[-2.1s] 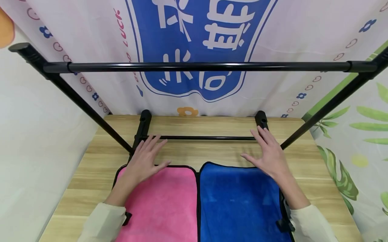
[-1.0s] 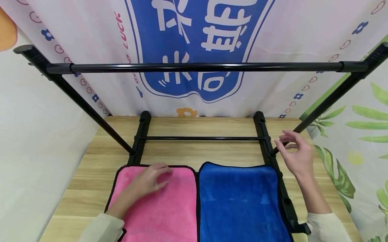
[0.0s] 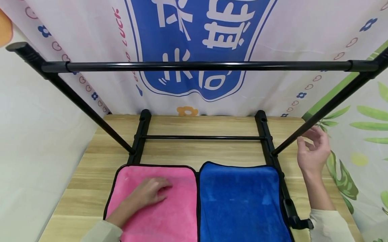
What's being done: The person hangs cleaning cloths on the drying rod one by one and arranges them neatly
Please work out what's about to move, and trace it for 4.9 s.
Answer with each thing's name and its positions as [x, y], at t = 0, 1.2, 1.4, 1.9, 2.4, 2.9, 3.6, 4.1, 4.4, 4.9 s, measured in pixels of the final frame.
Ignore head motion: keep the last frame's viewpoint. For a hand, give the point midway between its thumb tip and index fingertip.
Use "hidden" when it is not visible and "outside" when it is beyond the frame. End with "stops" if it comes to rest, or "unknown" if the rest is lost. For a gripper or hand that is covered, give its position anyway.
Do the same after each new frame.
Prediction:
pink cleaning cloth with black trim: [156, 206] [156, 206] [156, 206] [156, 206] [157, 205] [157, 202] [160, 199] [162, 192] [169, 180] [168, 171]
left hand: [164, 190] [161, 190] [161, 190] [161, 190] [164, 188] [162, 183] [162, 180] [162, 174] [164, 168] [163, 156]
right hand: [299, 131] [291, 133] [290, 133] [290, 133] [290, 134] [290, 134] stops

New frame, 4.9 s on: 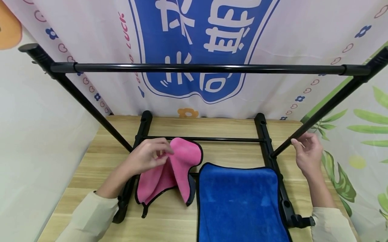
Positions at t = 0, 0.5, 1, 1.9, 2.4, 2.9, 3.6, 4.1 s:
pink cleaning cloth with black trim: [169, 169] [169, 164] [170, 157] [163, 141] [155, 135] [155, 129] [154, 114] [156, 110]
left hand: [164, 155] [163, 149] [161, 141] [150, 122] [140, 113] [138, 102] [133, 80] [134, 71]
right hand: [289, 138] [289, 139] [289, 138] [288, 138] [288, 136] [298, 133] [262, 132] [244, 131]

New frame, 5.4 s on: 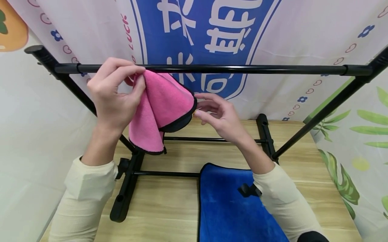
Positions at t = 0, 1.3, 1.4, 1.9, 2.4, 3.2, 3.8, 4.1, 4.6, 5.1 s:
pink cleaning cloth with black trim: [159, 108] [178, 122] [178, 123] [184, 127] [188, 130] [195, 126] [191, 122] [191, 128] [183, 125] [181, 129]
left hand: [137, 70] [164, 99] [165, 98] [168, 104] [169, 109] [162, 114] [152, 107] [136, 109] [123, 99] [124, 100]
right hand: [191, 105] [181, 98] [182, 99] [185, 103] [189, 103] [198, 99] [214, 91] [220, 88] [228, 97] [232, 99]

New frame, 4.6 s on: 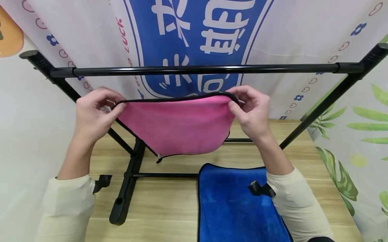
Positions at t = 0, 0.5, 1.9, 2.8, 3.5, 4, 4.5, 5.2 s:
pink cleaning cloth with black trim: [179, 126] [177, 130] [171, 117] [165, 110] [164, 101] [164, 95] [165, 95] [164, 91]
left hand: [120, 102] [120, 102] [93, 84] [74, 68] [71, 54] [75, 51] [80, 55] [83, 59]
right hand: [223, 97] [227, 99] [232, 85] [232, 81] [235, 66] [235, 56] [232, 61] [230, 61]

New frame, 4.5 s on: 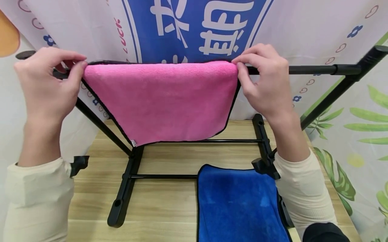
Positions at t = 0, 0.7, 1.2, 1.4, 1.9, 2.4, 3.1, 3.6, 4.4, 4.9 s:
left hand: [78, 56] [81, 59] [87, 48] [85, 53] [81, 68] [72, 73] [83, 85] [68, 68] [81, 83] [77, 83]
right hand: [231, 62] [230, 62] [234, 51] [232, 57] [235, 70] [233, 81] [235, 80] [238, 70] [233, 88] [233, 83]

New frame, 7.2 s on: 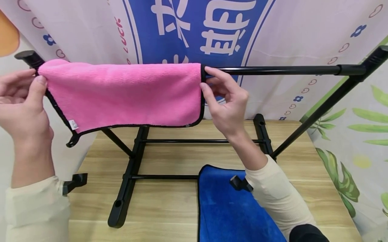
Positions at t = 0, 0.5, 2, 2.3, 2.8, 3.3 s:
left hand: [33, 73] [39, 74] [45, 79] [48, 82] [59, 98] [71, 114]
right hand: [198, 78] [197, 77] [204, 82] [209, 85] [217, 100] [219, 117]

